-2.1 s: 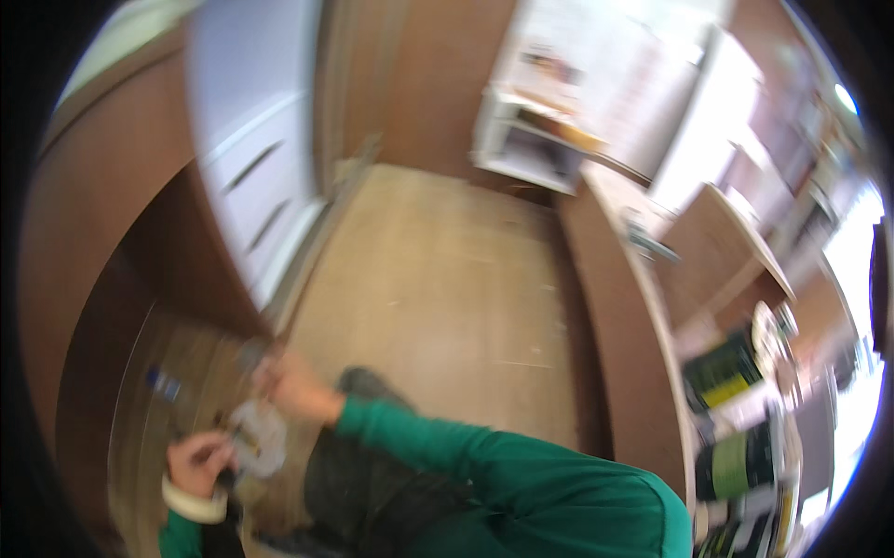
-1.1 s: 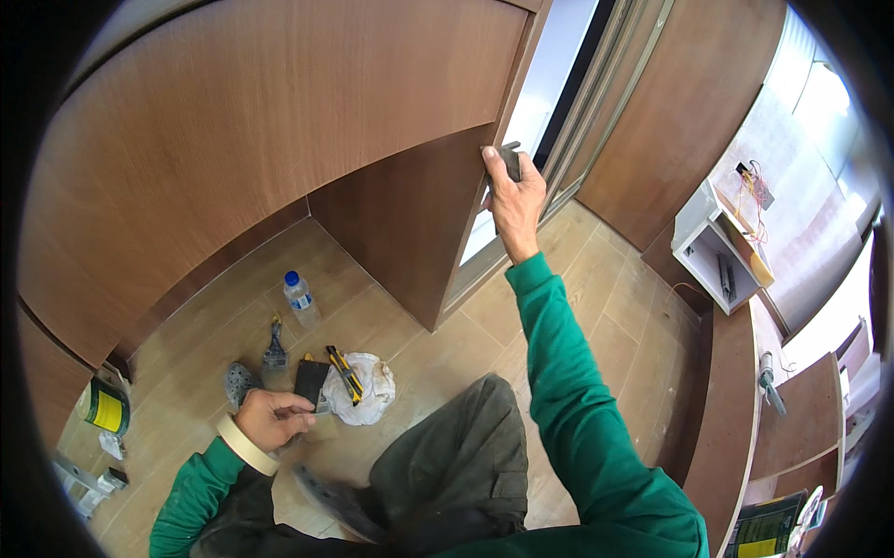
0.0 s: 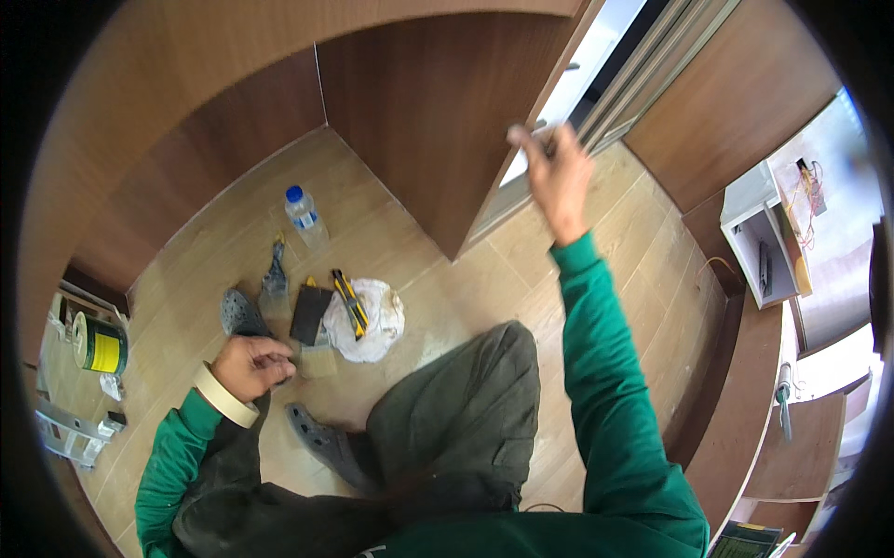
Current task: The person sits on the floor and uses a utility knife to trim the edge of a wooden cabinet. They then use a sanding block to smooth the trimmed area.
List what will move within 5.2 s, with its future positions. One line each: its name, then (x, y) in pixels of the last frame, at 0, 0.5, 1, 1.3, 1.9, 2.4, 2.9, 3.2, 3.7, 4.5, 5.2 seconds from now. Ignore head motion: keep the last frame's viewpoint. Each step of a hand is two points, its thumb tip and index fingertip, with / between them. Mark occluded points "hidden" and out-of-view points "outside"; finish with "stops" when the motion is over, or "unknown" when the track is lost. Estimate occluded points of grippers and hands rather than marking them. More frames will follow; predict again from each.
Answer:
folded gray sandpaper sheet: (545, 142) (485, 257) (505, 218) (519, 189) (447, 230) (498, 273) (550, 304) (533, 305) (397, 307) (422, 291) (453, 234)
left hand: (288, 368)/(289, 355) (288, 363)/(288, 351) (293, 370)/(292, 354) (293, 372)/(292, 357) (295, 368)/(296, 356) (422, 285)/(416, 245) (565, 202)/(488, 172) (512, 270)/(467, 243) (404, 306)/(409, 300) (419, 290)/(422, 303) (466, 250)/(447, 231)
right hand: (507, 141)/(533, 152) (467, 247)/(478, 254) (485, 199)/(494, 207) (493, 174)/(508, 179) (437, 233)/(487, 197) (485, 266)/(488, 260) (526, 317)/(521, 312) (524, 311)/(519, 304) (470, 300)/(477, 276) (477, 242)/(481, 233) (605, 399)/(615, 389)

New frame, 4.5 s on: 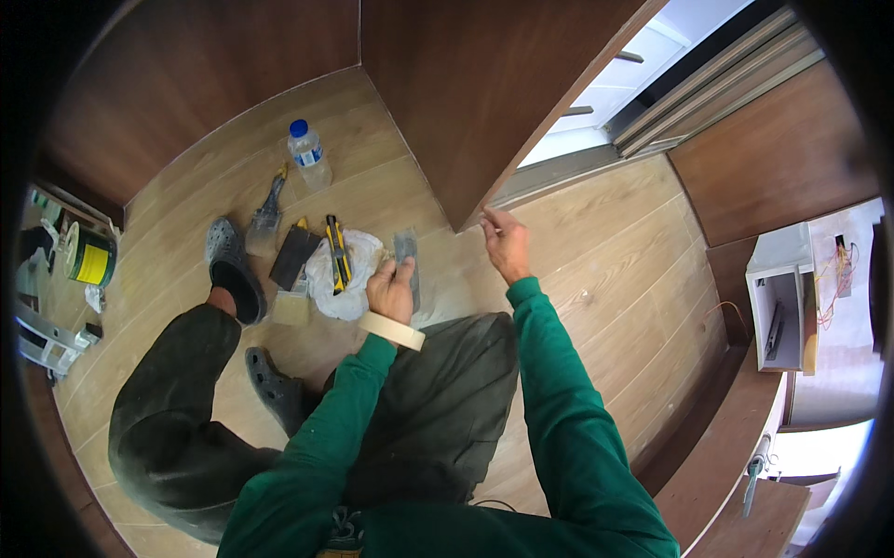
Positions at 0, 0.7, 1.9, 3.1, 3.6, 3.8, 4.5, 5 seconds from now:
folded gray sandpaper sheet: (407, 262) (453, 207) (492, 155) (374, 266) (299, 282) (311, 289) (312, 290) (419, 210)
left hand: (404, 260)/(404, 274) (463, 227)/(448, 203) (506, 176)/(476, 145) (374, 269)/(376, 264) (276, 277)/(276, 259) (290, 281)/(291, 260) (290, 276)/(294, 252) (426, 189)/(435, 178)
right hand: (478, 221)/(484, 212) (577, 413)/(589, 405) (576, 413)/(587, 405) (577, 412)/(589, 405) (480, 193)/(489, 199) (499, 166)/(513, 178) (524, 144)/(533, 148) (492, 250)/(492, 252)

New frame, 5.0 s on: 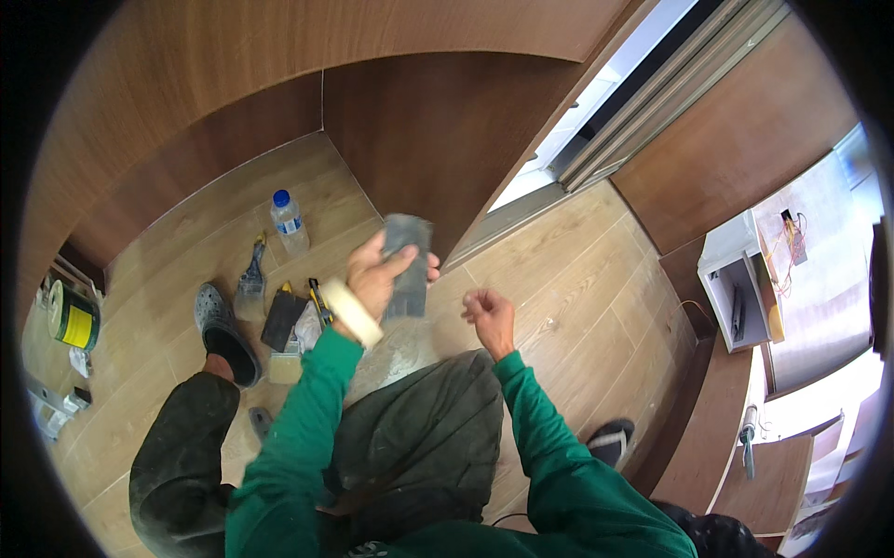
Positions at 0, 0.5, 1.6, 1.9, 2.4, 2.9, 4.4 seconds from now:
folded gray sandpaper sheet: (407, 265) (461, 211) (341, 374) (331, 368) (334, 368) (340, 378) (495, 200)
left hand: (412, 246)/(417, 236) (488, 201)/(478, 210) (305, 355)/(322, 350) (309, 367)/(312, 355) (313, 390)/(318, 361) (296, 370)/(312, 359) (194, 343)/(190, 359)
right hand: (467, 294)/(467, 295) (447, 331)/(452, 331) (367, 368)/(368, 352) (368, 362)/(360, 360) (359, 359)/(353, 355) (359, 370)/(359, 361) (488, 194)/(498, 194)

